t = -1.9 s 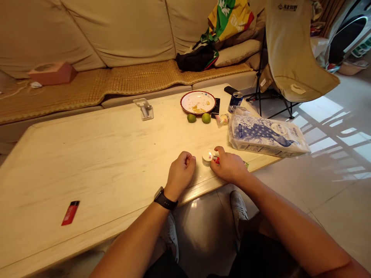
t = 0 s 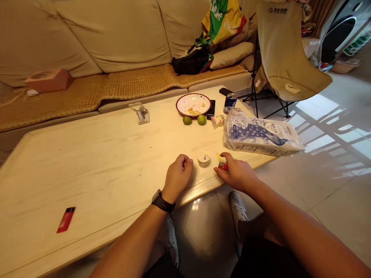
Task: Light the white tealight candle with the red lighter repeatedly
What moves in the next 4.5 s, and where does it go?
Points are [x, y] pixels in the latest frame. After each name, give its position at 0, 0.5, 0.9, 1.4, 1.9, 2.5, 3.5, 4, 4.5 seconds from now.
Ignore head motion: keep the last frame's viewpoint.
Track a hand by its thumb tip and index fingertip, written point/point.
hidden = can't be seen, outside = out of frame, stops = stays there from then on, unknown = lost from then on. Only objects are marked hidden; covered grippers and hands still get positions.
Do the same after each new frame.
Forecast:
red lighter: [223, 166] [214, 162] [213, 161] [214, 162] [226, 162] [225, 164] [221, 163] [213, 161] [215, 160]
right hand: [217, 168]/[222, 156] [210, 164]/[214, 149] [208, 163]/[212, 149] [208, 163]/[214, 147] [222, 165]/[224, 149] [221, 167]/[224, 152] [216, 164]/[220, 151] [209, 162]/[213, 147] [208, 163]/[215, 146]

